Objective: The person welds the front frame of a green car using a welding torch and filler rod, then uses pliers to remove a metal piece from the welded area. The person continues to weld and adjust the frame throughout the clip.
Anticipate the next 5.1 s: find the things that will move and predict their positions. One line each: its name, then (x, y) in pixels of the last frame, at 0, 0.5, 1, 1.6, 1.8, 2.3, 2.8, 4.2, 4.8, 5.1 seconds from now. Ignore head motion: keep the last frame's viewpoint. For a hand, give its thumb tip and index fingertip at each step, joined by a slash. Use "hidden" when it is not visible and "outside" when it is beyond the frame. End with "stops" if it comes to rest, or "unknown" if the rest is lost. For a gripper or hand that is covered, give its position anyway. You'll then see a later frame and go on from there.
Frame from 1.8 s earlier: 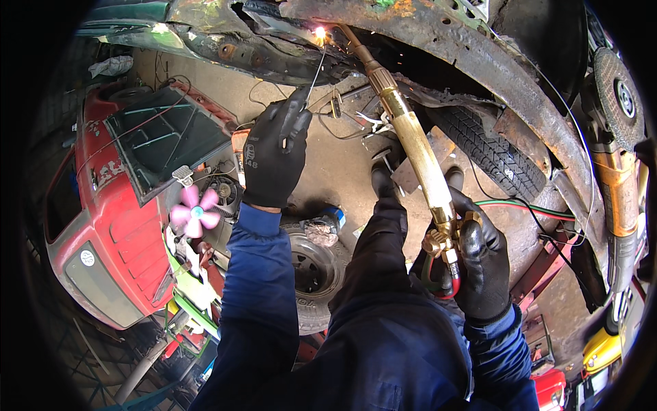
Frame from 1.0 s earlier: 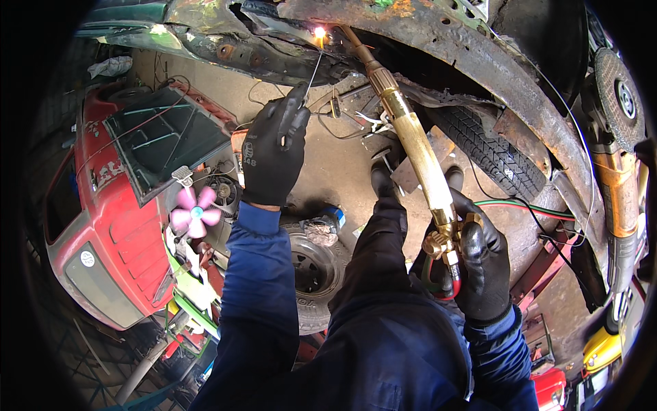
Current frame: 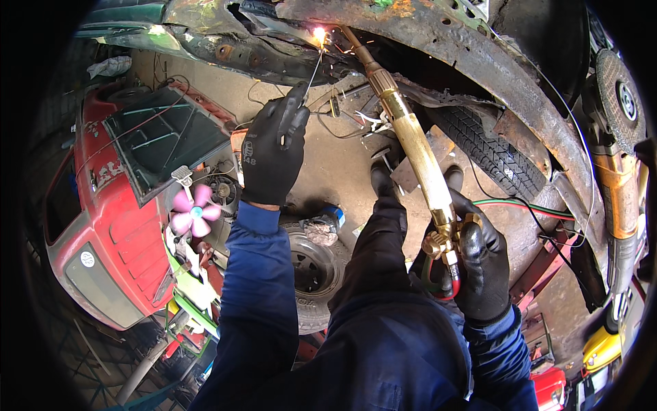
brass welding torch: (414, 140) (414, 140) (414, 140) (416, 140) (416, 139) (417, 140) (417, 140) (442, 158) (434, 154) (420, 145)
thin metal filler rod: (312, 78) (312, 78) (314, 76) (315, 74) (315, 74) (315, 74) (315, 74) (305, 92) (327, 82) (333, 74)
left hand: (301, 113)/(302, 87) (303, 113)/(301, 97) (305, 112)/(300, 94) (306, 110)/(306, 82) (306, 109)/(305, 83) (307, 106)/(304, 85) (307, 107)/(302, 88) (292, 139)/(291, 115) (322, 118)/(318, 97) (334, 107)/(328, 87)
right hand: (470, 222)/(441, 199) (471, 222)/(443, 199) (469, 222)/(443, 199) (474, 222)/(444, 199) (476, 224)/(444, 200) (475, 219)/(445, 198) (474, 219)/(445, 199) (477, 252)/(466, 217) (468, 264)/(454, 219) (467, 245)/(446, 206)

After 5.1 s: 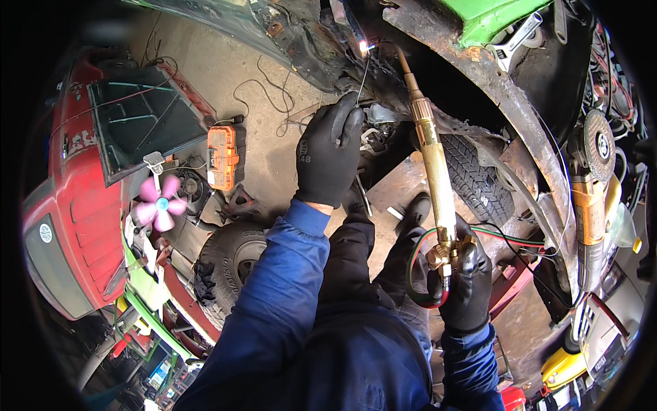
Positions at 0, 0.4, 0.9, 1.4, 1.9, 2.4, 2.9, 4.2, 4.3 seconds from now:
left hand: (357, 114)/(354, 95) (361, 111)/(357, 94) (360, 111)/(356, 94) (361, 109)/(355, 92) (360, 109)/(355, 92) (361, 106)/(354, 91) (360, 107)/(354, 92) (358, 120)/(352, 104) (357, 129)/(351, 111)
right hand: (473, 247)/(445, 219) (476, 235)/(446, 212) (476, 233)/(447, 211) (479, 234)/(449, 210) (478, 233)/(449, 210) (480, 234)/(450, 211) (480, 230)/(449, 212) (475, 233)/(448, 214) (474, 234)/(447, 215)

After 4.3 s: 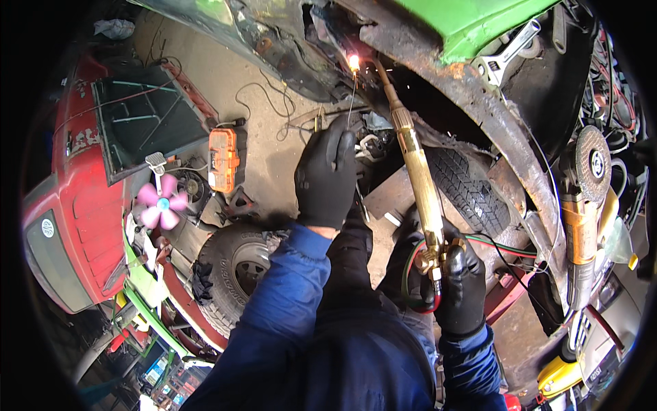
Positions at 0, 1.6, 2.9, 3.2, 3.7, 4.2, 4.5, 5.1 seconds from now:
brass welding torch: (419, 173) (420, 286) (543, 308) (550, 358) (569, 366) (597, 362) (609, 339) (603, 255)
thin metal filler rod: (351, 106) hidden hidden hidden (302, 188) hidden hidden hidden
left hand: (347, 138)/(342, 119) (322, 261)/(316, 251) (264, 196)/(265, 189) (278, 185)/(282, 177) (299, 201)/(303, 189) (289, 213)/(291, 208) (285, 212)/(288, 208) (280, 241)/(281, 238)
right hand: (457, 246)/(434, 225) (465, 367)/(470, 327) outside/(450, 373) outside/(453, 385) outside/(482, 395) outside/(545, 394) (565, 383)/(580, 365) (594, 279)/(589, 273)

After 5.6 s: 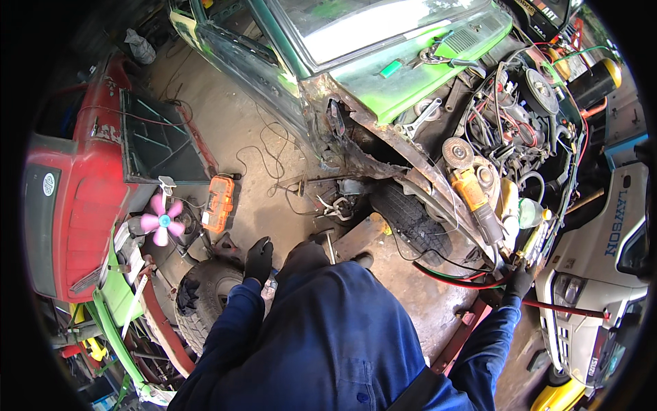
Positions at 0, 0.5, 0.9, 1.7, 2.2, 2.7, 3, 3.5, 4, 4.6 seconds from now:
thin metal filler rod: (264, 247) (375, 158) (388, 129) (459, 115) hidden hidden hidden hidden hidden hidden
left hand: (269, 244)/(268, 239) (351, 185)/(360, 169) (359, 150)/(371, 129) (307, 14)/outside (302, 13)/outside (301, 9)/outside (302, 9)/outside (303, 5)/outside outside (307, 5)/outside
right hand: (524, 259)/(539, 256) (390, 226)/(411, 197) (353, 181)/(364, 167) (445, 129)/(446, 136) (459, 76)/(474, 68) (356, 102)/(360, 93) (309, 206)/(313, 203) (322, 261)/(330, 262) (296, 322)/(298, 324) (298, 285)/(303, 289)

